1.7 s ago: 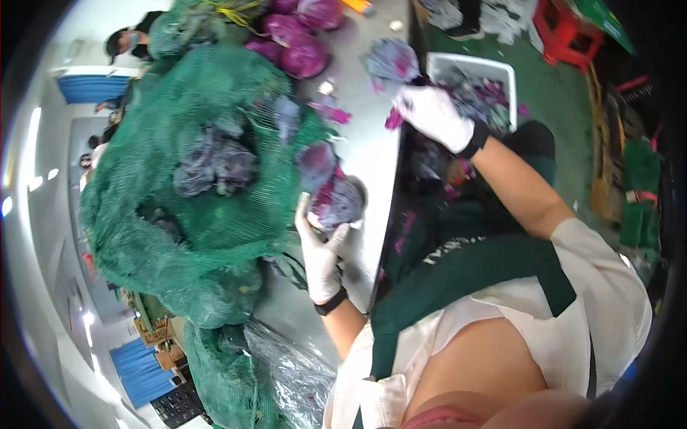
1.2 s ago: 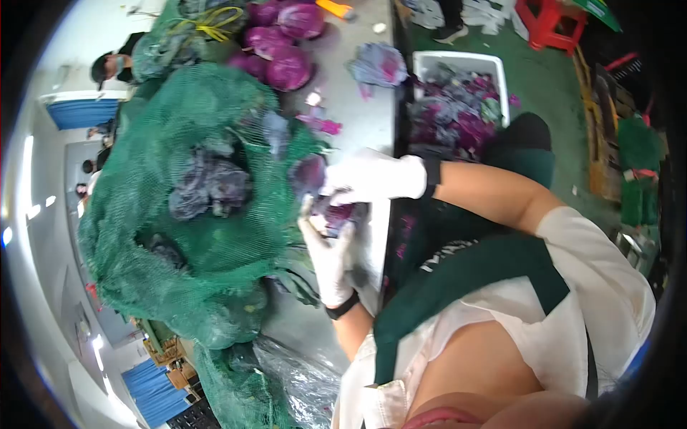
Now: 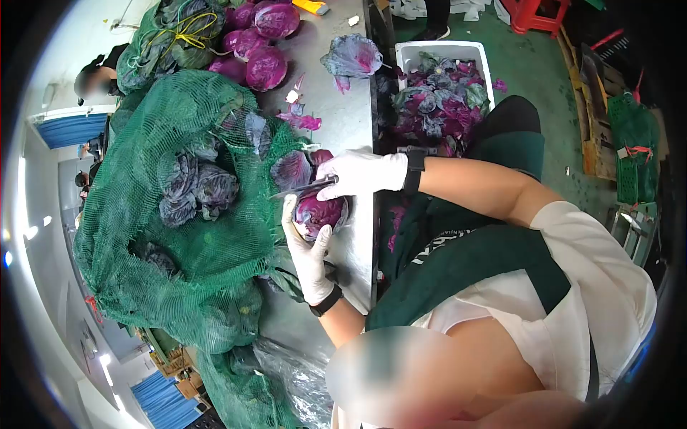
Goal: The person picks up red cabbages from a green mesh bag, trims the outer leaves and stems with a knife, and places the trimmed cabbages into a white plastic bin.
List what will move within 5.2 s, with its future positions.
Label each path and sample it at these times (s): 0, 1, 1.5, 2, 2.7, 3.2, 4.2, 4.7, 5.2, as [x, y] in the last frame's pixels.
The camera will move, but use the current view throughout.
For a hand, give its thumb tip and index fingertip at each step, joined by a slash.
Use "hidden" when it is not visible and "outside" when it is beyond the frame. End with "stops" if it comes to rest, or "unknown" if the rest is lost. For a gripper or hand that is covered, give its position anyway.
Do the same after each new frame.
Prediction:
curved knife: [311, 188] [329, 182] [326, 159] [346, 121] [326, 178] [316, 177] [338, 153] [352, 145] [351, 129]
red cabbage: [321, 211] [345, 194] [341, 205] [326, 211] [342, 208] [337, 213] [346, 195] [353, 197] [359, 198]
left hand: [333, 224]/[291, 198] [369, 198]/[315, 177] [372, 216]/[316, 188] [341, 232]/[302, 207] [362, 225]/[314, 201] [355, 225]/[315, 198] [372, 201]/[325, 187] [378, 200]/[337, 190] [384, 210]/[328, 191]
right hand: [322, 197]/[324, 182] [364, 173]/[335, 157] [342, 180]/[334, 160] [353, 139]/[350, 118] [352, 187]/[355, 180] [332, 188]/[338, 179] [365, 183]/[370, 164] [376, 182]/[378, 174] [371, 157]/[376, 154]

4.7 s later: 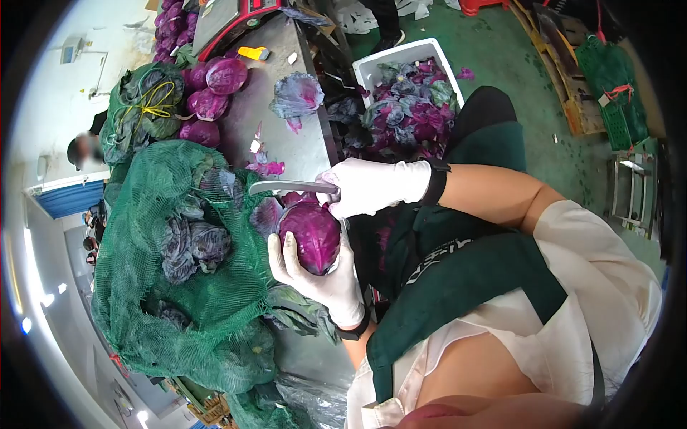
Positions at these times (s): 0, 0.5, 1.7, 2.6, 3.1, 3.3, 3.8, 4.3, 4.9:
curved knife: [301, 187] [294, 173] [323, 132] [351, 182] [289, 196] [297, 200] [315, 224] [359, 105] [291, 221]
red cabbage: [310, 235] [311, 236] [298, 231] [276, 233] [296, 229] [294, 243] [323, 249] [321, 222] [304, 241]
left hand: [337, 232]/[287, 235] [340, 242]/[282, 236] [302, 254]/[266, 230] [267, 250]/[269, 219] [311, 244]/[294, 228] [327, 246]/[266, 245] [349, 264]/[290, 233] [279, 245]/[306, 202] [269, 260]/[297, 215]
right hand: [330, 216]/[333, 207] [317, 195]/[325, 189] [351, 173]/[352, 170] [379, 190]/[369, 177] [318, 235]/[290, 203] [314, 232]/[309, 215] [333, 237]/[323, 224] [373, 155]/[372, 152] [326, 244]/[306, 217]

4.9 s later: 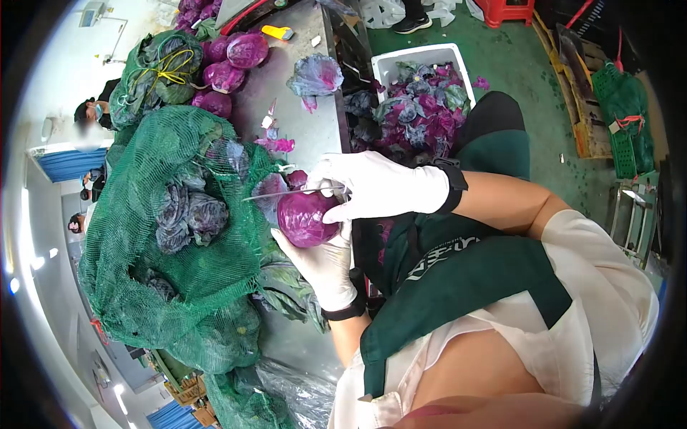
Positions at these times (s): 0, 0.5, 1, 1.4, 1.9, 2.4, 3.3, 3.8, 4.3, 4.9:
curved knife: [298, 192] [307, 179] [340, 180] [382, 130] [410, 97] [417, 113] [316, 161] [337, 170] [348, 72] [317, 174]
red cabbage: [308, 217] [312, 210] [300, 226] [324, 198] [252, 95] [236, 96] stops
red cabbage: [195, 216] [195, 216] [195, 216] [195, 216] [195, 216] [193, 215] [276, 192] [319, 203] [316, 202] [323, 204]
blue-purple cabbage leaf: [316, 76] [316, 76] [316, 76] [316, 76] [316, 76] [316, 76] [316, 76] [316, 76] [384, 113] hidden
veined grey-purple cabbage leaf: hidden hidden hidden hidden hidden hidden hidden [314, 106] [322, 133] [322, 133]
left hand: [268, 232]/[304, 190] [270, 231]/[297, 185] [335, 226]/[256, 221] [353, 207]/[292, 177] [226, 100]/[243, 95] [174, 207]/[153, 216] [284, 218]/[243, 215] [341, 218]/[287, 196] [339, 215]/[291, 186] [345, 216]/[288, 192]
right hand: [331, 220]/[315, 190] [335, 205]/[332, 192] [373, 173]/[341, 149] [369, 123]/[348, 101] [429, 107]/[420, 93] [440, 125]/[427, 116] [314, 189]/[313, 180] [358, 169]/[347, 163] [359, 93]/[359, 87] [353, 172]/[346, 162]

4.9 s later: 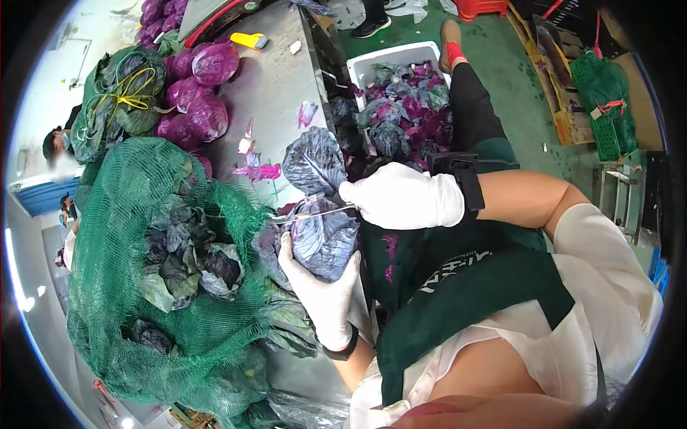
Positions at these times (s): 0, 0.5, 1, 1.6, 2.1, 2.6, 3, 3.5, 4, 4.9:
curved knife: [320, 213] [319, 196] [305, 195] [378, 89] [318, 238] [313, 248] [293, 169] [280, 225] [293, 211] [316, 185]
red cabbage: [323, 239] [325, 248] [263, 262] [295, 245] [323, 241] [322, 241] [331, 245] [319, 257] [311, 262] [302, 263]
left hand: [355, 255]/[286, 236] [357, 257]/[293, 254] [274, 256]/[219, 285] [328, 257]/[261, 250] [359, 254]/[283, 240] [354, 246]/[279, 243] [361, 253]/[292, 251] [357, 271]/[283, 266] [350, 280]/[275, 274] [340, 288]/[269, 272]
right hand: [361, 207]/[352, 196] [343, 199]/[349, 186] [346, 210]/[318, 191] [408, 115]/[390, 90] [366, 234]/[318, 207] [360, 232]/[316, 214] [330, 157]/[310, 151] [309, 246]/[308, 229] [336, 219]/[325, 200] [334, 216]/[337, 204]

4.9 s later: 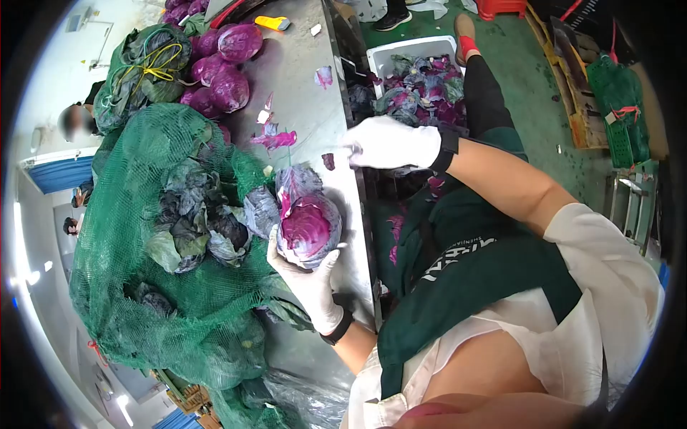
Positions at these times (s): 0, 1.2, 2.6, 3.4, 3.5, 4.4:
curved knife: [327, 148] [295, 213] [311, 168] [303, 206] [306, 211] hidden
red cabbage: [309, 228] [321, 229] [313, 213] [311, 218] [314, 217] [311, 235]
left hand: [343, 249]/[276, 231] [351, 246]/[288, 216] [322, 230]/[275, 209] [348, 227]/[280, 203] [348, 222]/[282, 201] [343, 253]/[278, 232]
right hand: [342, 178]/[346, 167] [333, 200]/[332, 190] [330, 185]/[325, 165] [348, 206]/[301, 178] [352, 206]/[303, 176] [324, 161]/[316, 130]

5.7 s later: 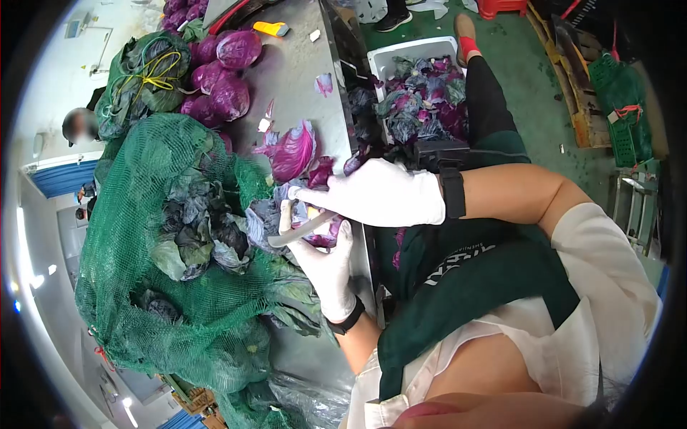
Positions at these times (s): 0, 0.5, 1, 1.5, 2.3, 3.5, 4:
curved knife: [306, 228] [305, 128] [274, 189] [288, 195] [297, 237] [302, 239] [297, 200]
red cabbage: [318, 223] [324, 223] [322, 234] [314, 242] [326, 243] [312, 227] [307, 223]
left hand: [351, 225]/[289, 204] [349, 228]/[295, 202] [348, 236]/[296, 214] [342, 246]/[288, 226] [351, 249]/[296, 224] [331, 240]/[282, 217] [322, 231]/[281, 213]
right hand: [338, 202]/[299, 189] [334, 142]/[313, 140] [314, 186]/[316, 180] [308, 219]/[312, 200] [339, 231]/[324, 216] [327, 216]/[319, 202] [316, 214]/[308, 189]

